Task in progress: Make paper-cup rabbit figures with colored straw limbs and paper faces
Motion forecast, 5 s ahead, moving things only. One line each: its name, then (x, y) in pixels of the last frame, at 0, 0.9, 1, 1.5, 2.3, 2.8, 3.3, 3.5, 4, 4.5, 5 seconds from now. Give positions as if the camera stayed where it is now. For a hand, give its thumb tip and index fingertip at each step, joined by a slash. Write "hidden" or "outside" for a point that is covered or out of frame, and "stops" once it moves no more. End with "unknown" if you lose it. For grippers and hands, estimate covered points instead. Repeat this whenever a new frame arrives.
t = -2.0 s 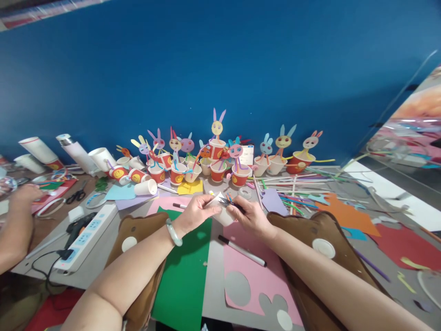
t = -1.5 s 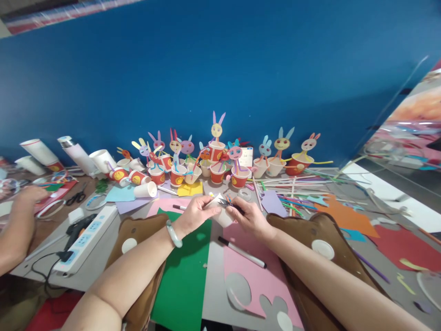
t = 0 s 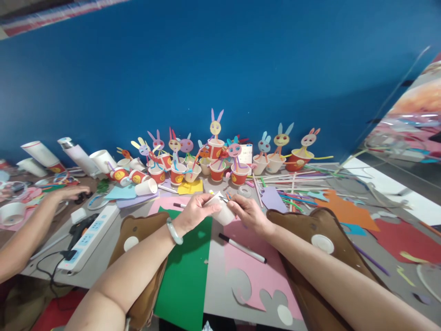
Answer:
white paper cup: (222, 210) (219, 203) (220, 198) (218, 197) (216, 198) (217, 200) (217, 200) (217, 200) (214, 195) (199, 186) (193, 184)
small dark scissors: (226, 200) (237, 203) (240, 202) (240, 200) (233, 202) (229, 201) (230, 200) (231, 201) (249, 185) (241, 196) (243, 198)
left hand: (224, 206)/(224, 206) (225, 212)/(217, 193) (224, 211)/(211, 184) (227, 211)/(226, 192) (220, 205)/(218, 191) (227, 213)/(222, 195) (227, 214)/(220, 195) (227, 214)/(219, 197) (220, 207)/(217, 183) (209, 194)/(202, 175) (201, 189)/(198, 171)
right hand: (228, 200)/(235, 211) (222, 216)/(227, 209) (225, 212)/(227, 205) (226, 208)/(228, 204) (229, 205)/(231, 204) (228, 206)/(229, 203) (228, 205)/(228, 206) (228, 204)/(232, 210) (247, 190)/(245, 202) (238, 198)/(237, 190) (246, 202)/(243, 195)

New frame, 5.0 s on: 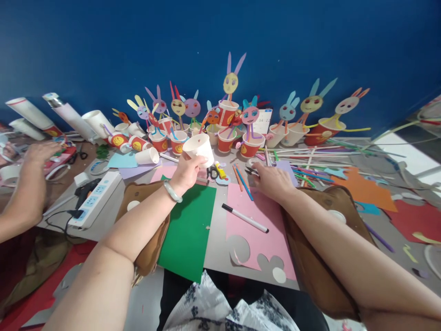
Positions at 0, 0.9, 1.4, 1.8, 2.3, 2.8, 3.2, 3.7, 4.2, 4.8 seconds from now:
white paper cup: (199, 152) (226, 175) (229, 180) (230, 188) (231, 192) (231, 197) (231, 198) (232, 197) (233, 199) (234, 201)
small dark scissors: (253, 171) (257, 175) (261, 179) hidden hidden hidden hidden hidden hidden hidden
bunch of blue and orange straws: (243, 181) (260, 162) (275, 145) (276, 163) (255, 180) (253, 194) (253, 194) (256, 194) (254, 192) (251, 194)
left hand: (209, 158)/(206, 138) (226, 192)/(235, 169) (225, 197)/(234, 172) (226, 204)/(238, 177) (228, 206)/(241, 182) (226, 211)/(244, 188) (224, 210)/(242, 190) (223, 210)/(242, 191) (224, 211)/(244, 192) (223, 212)/(243, 196)
right hand: (255, 175)/(253, 168) (243, 182)/(247, 187) (263, 151)/(265, 147) (249, 173)/(250, 171) (238, 184)/(238, 186) (238, 193)/(234, 197) (238, 194)/(234, 198) (238, 197)/(236, 201) (237, 197)/(232, 196) (235, 198)/(229, 197)

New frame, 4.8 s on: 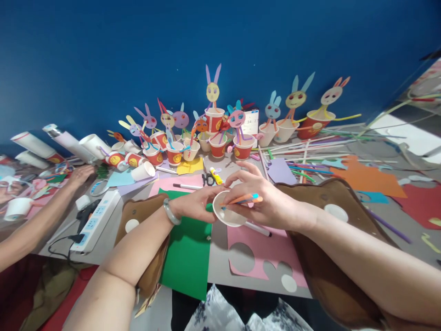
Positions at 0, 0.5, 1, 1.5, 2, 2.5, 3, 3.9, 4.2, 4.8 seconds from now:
white paper cup: (228, 208) (225, 204) (227, 194) (227, 189) (227, 189) (224, 183) (228, 187) (224, 199) (223, 200) (227, 195)
bunch of blue and orange straws: (242, 200) (241, 199) (252, 186) (254, 183) (248, 180) (237, 165) (239, 171) (219, 186) (216, 184) (215, 187)
left hand: (218, 221)/(237, 201) (218, 217)/(232, 199) (231, 213)/(237, 183) (227, 206)/(236, 173) (223, 189)/(225, 178) (214, 173)/(211, 179) (220, 179)/(216, 183) (228, 187)/(221, 190) (225, 192)/(220, 188) (224, 189)/(217, 186)
right hand: (227, 205)/(221, 205) (226, 202)/(223, 205) (228, 191)/(233, 196) (230, 185)/(233, 188) (227, 185)/(224, 185) (233, 179)/(232, 163) (229, 173)/(226, 174) (225, 193)/(227, 199) (224, 194)/(226, 198) (226, 206)/(222, 187)

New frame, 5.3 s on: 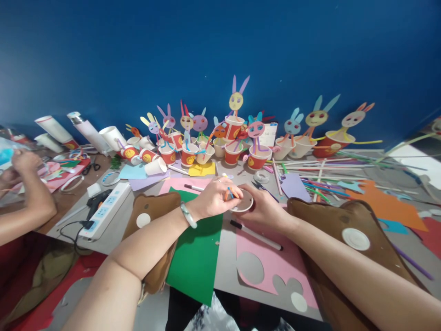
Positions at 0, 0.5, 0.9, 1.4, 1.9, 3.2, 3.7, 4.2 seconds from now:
white paper cup: (242, 201) (242, 198) (240, 200) (241, 201) (233, 197) (225, 205) (229, 196) (227, 197)
bunch of blue and orange straws: (233, 193) (228, 188) (228, 190) (231, 191) (223, 184) (223, 187) (228, 181) (229, 181)
left hand: (240, 198)/(240, 200) (242, 194)/(240, 196) (242, 196)/(241, 198) (243, 196)/(240, 200) (236, 186)/(233, 189) (237, 189)/(234, 195) (233, 178)/(234, 182) (226, 171)/(228, 173)
right hand: (236, 211)/(234, 196) (236, 209)/(234, 189) (236, 210)/(231, 188) (236, 211)/(230, 189) (235, 205)/(231, 186) (233, 199)/(238, 205) (239, 191)/(242, 197) (236, 193)/(240, 198)

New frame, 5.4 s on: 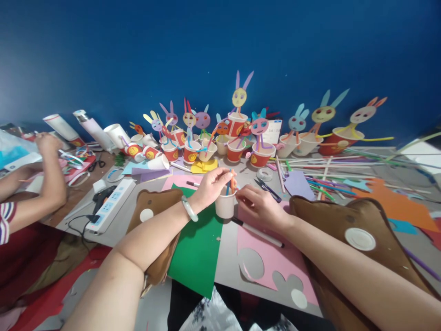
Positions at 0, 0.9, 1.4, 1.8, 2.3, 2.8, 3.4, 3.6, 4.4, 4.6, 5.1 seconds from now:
white paper cup: (225, 203) (233, 192) (239, 185) (240, 184) (242, 181) (241, 184) (243, 185) (244, 184) (242, 184) (246, 186) (249, 189)
bunch of blue and orange straws: (231, 185) (234, 172) (244, 163) (245, 163) (248, 161) (248, 162) (247, 162) (247, 160) (249, 159) (245, 161) (245, 164)
left hand: (234, 172)/(235, 176) (231, 169)/(234, 171) (225, 172)/(223, 171) (229, 178)/(227, 181) (232, 179)/(228, 177) (232, 178)/(228, 179) (232, 178)/(225, 180) (232, 179)/(224, 181) (233, 179)/(233, 180) (230, 182)/(235, 185) (235, 181)/(232, 182)
right hand: (239, 198)/(236, 202) (242, 183)/(245, 187) (252, 177)/(255, 180) (252, 177)/(256, 181) (255, 176)/(259, 179) (254, 176)/(257, 180) (257, 179)/(260, 182) (259, 180)/(261, 182) (256, 181)/(259, 185) stops

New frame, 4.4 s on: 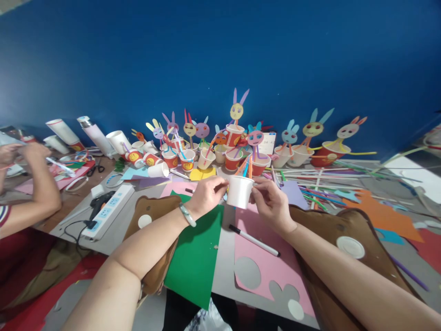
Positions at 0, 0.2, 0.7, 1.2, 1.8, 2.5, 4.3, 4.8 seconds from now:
white paper cup: (239, 192) (243, 194) (246, 197) (243, 201) (247, 205) (248, 235) (228, 206) (228, 205)
bunch of blue and orange straws: (245, 168) (242, 170) (242, 173) (239, 174) (242, 174) (250, 200) (234, 188) (235, 189)
left hand: (230, 187)/(231, 188) (227, 190)/(232, 193) (233, 189)/(229, 190) (231, 185)/(230, 190) (230, 188)/(230, 196) (235, 216)/(231, 216) (234, 185)/(227, 198) (235, 189)/(236, 191)
right hand: (252, 189)/(255, 194) (254, 189)/(255, 192) (254, 192)/(254, 191) (251, 195)/(250, 195) (259, 191)/(257, 193) (263, 213)/(263, 213) (238, 202)/(239, 199) (243, 200)/(238, 197)

